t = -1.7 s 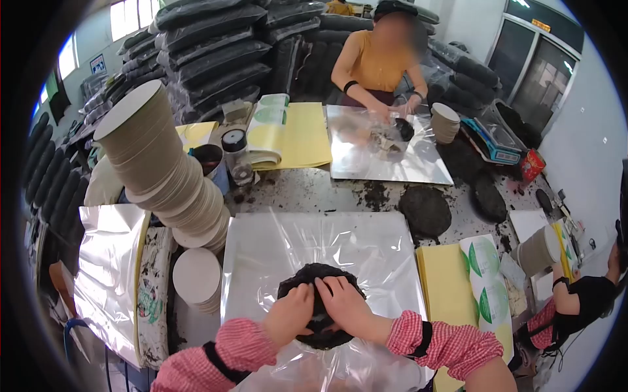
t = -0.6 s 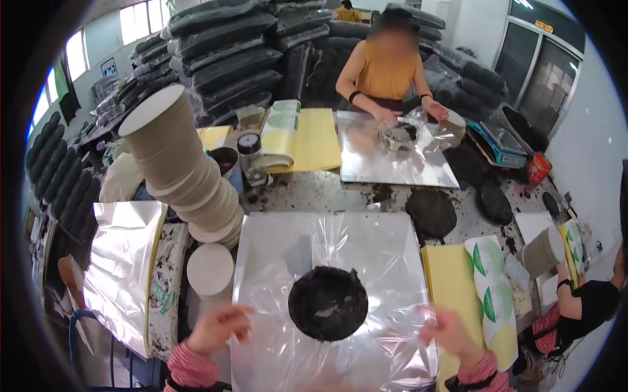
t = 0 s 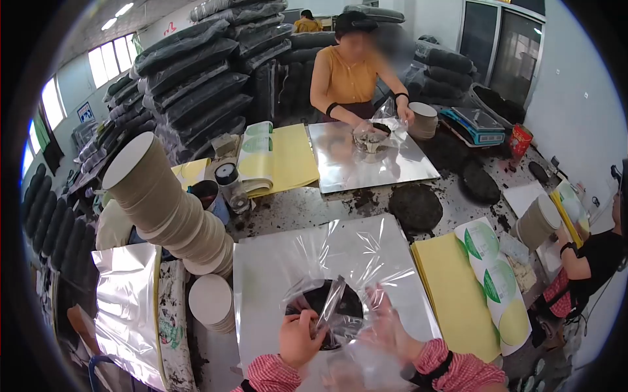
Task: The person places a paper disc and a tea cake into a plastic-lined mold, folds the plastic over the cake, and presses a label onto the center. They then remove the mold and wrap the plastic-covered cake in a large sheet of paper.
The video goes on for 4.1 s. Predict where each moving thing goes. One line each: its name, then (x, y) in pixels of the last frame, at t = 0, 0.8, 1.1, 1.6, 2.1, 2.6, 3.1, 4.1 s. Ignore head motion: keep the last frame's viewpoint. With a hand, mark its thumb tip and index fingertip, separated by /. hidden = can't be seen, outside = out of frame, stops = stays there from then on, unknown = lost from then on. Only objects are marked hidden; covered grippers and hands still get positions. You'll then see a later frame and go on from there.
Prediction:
dark round tea cake: (325, 314) (327, 316) (324, 317) (328, 318) (328, 318) (328, 318) (328, 318) (271, 389)
metal ring mold: (325, 316) (325, 316) (325, 316) (325, 316) (325, 316) (325, 316) (325, 316) (365, 363)
clear plastic sheet: (332, 299) (324, 308) (324, 310) (331, 315) (334, 316) (324, 316) (323, 317) (266, 391)
round green label: hidden hidden hidden (505, 277) (502, 278) (377, 302) (304, 312) outside
left hand: (329, 338)/(320, 320) (326, 309)/(301, 283) (336, 326)/(326, 296) (342, 333)/(329, 300) (343, 333)/(328, 300) (347, 330)/(334, 299) (315, 316)/(313, 291) (403, 373)/(389, 353)
right hand: (350, 333)/(370, 285) (317, 324)/(313, 279) (332, 328)/(324, 315) (374, 309)/(375, 307) (493, 294)/(493, 290) (371, 335)/(375, 300) (315, 321)/(313, 287) (282, 385)/(267, 357)

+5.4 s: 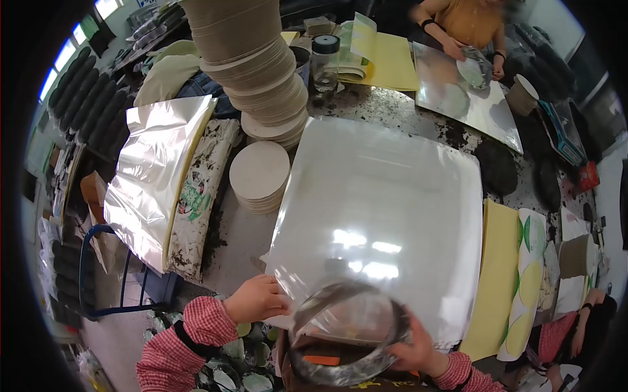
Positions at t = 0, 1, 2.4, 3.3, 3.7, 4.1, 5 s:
dark round tea cake: (496, 169) (496, 169) (402, 203) (384, 229) (382, 229) (385, 224) (397, 223)
metal ring mold: (346, 333) (397, 231) stops
clear plastic sheet: (373, 235) (387, 228) (387, 228) (387, 228) (387, 228) (387, 228) (393, 223)
left hand: (285, 318)/(284, 308) (271, 201)/(267, 168) (379, 185)/(389, 175) (377, 253)/(392, 202) (376, 229)/(379, 212) (376, 251)/(372, 243) (383, 275)/(379, 225)
right hand: (381, 356)/(384, 329) (406, 371)/(396, 364) (459, 256)/(454, 233) (388, 257)/(398, 210) (388, 232)/(394, 211) (392, 249)/(402, 244) (403, 271)/(430, 232)

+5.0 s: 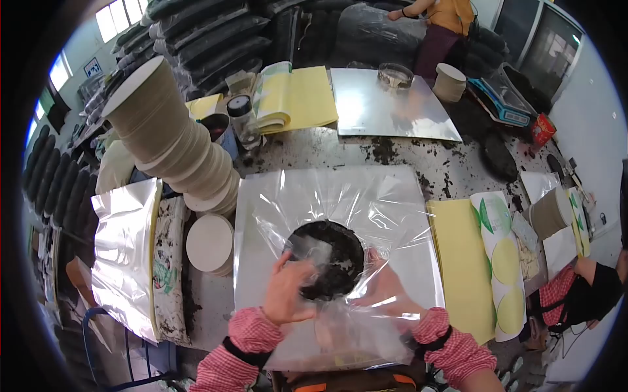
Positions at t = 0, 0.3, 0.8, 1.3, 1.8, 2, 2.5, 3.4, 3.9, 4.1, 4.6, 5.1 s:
metal ring mold: (325, 262) (325, 262) (325, 262) (325, 262) (325, 262) (325, 262) (325, 262) (325, 262) (325, 262) (330, 268) (331, 296) (332, 323)
clear plastic sheet: (332, 257) (327, 241) (334, 243) (330, 263) (328, 264) (329, 266) (333, 266) (330, 268) (330, 268) (330, 268) (330, 272) hidden
round green label: (494, 214) (494, 214) (494, 214) (494, 214) (494, 214) (494, 214) (495, 214) (333, 264) (328, 265) (330, 268) (330, 272) hidden
label backing sheet: (502, 263) (502, 263) (502, 263) (502, 263) (502, 263) (502, 263) (506, 249) (500, 260) stops
left hand: (326, 308)/(309, 266) (330, 276)/(319, 258) (339, 259)/(321, 229) (333, 282)/(330, 263) (343, 284)/(333, 244) (343, 280)/(338, 247) (346, 280)/(337, 248) (349, 284)/(350, 265) (280, 264)/(279, 245) (300, 261)/(295, 245) (395, 311)/(393, 304) (310, 302)/(314, 294)
right hand: (352, 297)/(367, 256) (329, 260)/(352, 215) (379, 209)/(377, 204) (328, 275)/(331, 260) (332, 259)/(335, 255) (339, 249)/(340, 247) (482, 225)/(488, 220) (352, 306)/(361, 288) (311, 295)/(302, 257) (313, 295)/(302, 262) (317, 302)/(299, 275) (298, 331)/(292, 313)

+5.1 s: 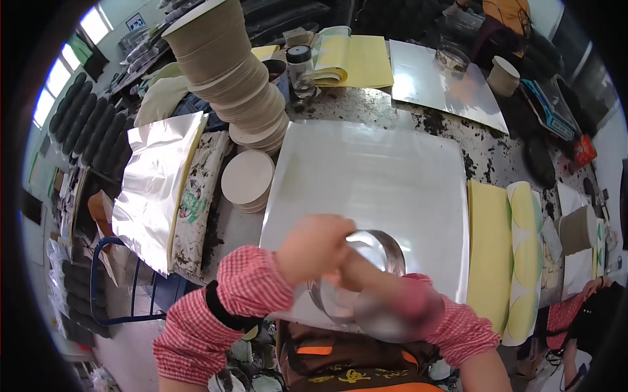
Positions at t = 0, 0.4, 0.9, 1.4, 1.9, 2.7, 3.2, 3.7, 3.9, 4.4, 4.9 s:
dark round tea cake: (540, 162) (540, 162) (540, 162) (540, 162) (540, 162) (538, 162) (496, 136) (428, 128) (367, 200) (373, 206) (363, 213)
metal ring mold: (358, 274) (350, 266) (351, 266) (368, 214) stops
round paper disc: (247, 176) (247, 176) (247, 176) (247, 176) (247, 173) (233, 190) (375, 203) (366, 209) hidden hidden hidden
left hand: (344, 243)/(350, 237) (273, 300)/(272, 293) (271, 302)/(269, 291) (286, 272)/(286, 265) (279, 170)/(277, 161) (246, 211)/(231, 192) (369, 247)/(382, 212) (372, 211)/(379, 188) (326, 175)/(339, 163) (345, 198)/(350, 179) (352, 211)/(352, 188)
right hand: (320, 279)/(317, 261) (369, 310)/(373, 275) (371, 311)/(378, 291) (370, 270)/(388, 235) (435, 331)/(434, 320) (534, 167)/(538, 162) (518, 163)/(520, 153) (448, 192)/(451, 171) (387, 250)/(376, 233) (362, 240)/(364, 202) (360, 227)/(360, 188)

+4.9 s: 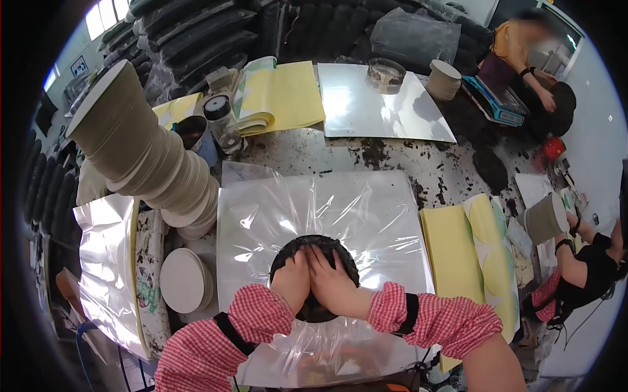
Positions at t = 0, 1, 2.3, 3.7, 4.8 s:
clear plastic sheet: (319, 272) (319, 272) (306, 280) (305, 282) (311, 282)
round green label: hidden hidden hidden (515, 314) (556, 248)
left hand: (302, 276)/(297, 252) (268, 377)/(259, 371) (328, 291)/(305, 262) (329, 306)/(320, 264) (335, 303)/(322, 266)
right hand: (314, 291)/(304, 255) (450, 298)/(454, 269) (333, 263)/(317, 250) (447, 318)/(449, 317) (542, 285)/(548, 271)

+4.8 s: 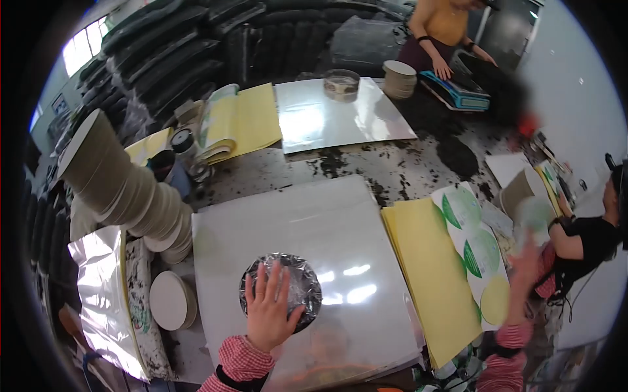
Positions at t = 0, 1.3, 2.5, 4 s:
dark round tea cake: (457, 157) (457, 157) (457, 157) (394, 171)
metal ring mold: (281, 294) (318, 328) (285, 339) (276, 286)
clear plastic sheet: hidden hidden (261, 306) (263, 267)
round green label: (533, 221) (260, 302) hidden hidden
round paper disc: (169, 300) (169, 300) (169, 300) (255, 287)
left hand: (301, 307)/(282, 272) (327, 347)/(330, 332) (238, 389)/(227, 379) (249, 322)/(255, 304)
right hand: (525, 262)/(530, 246) (276, 309)/(280, 259) (320, 368)/(312, 342) (395, 190)/(395, 171)

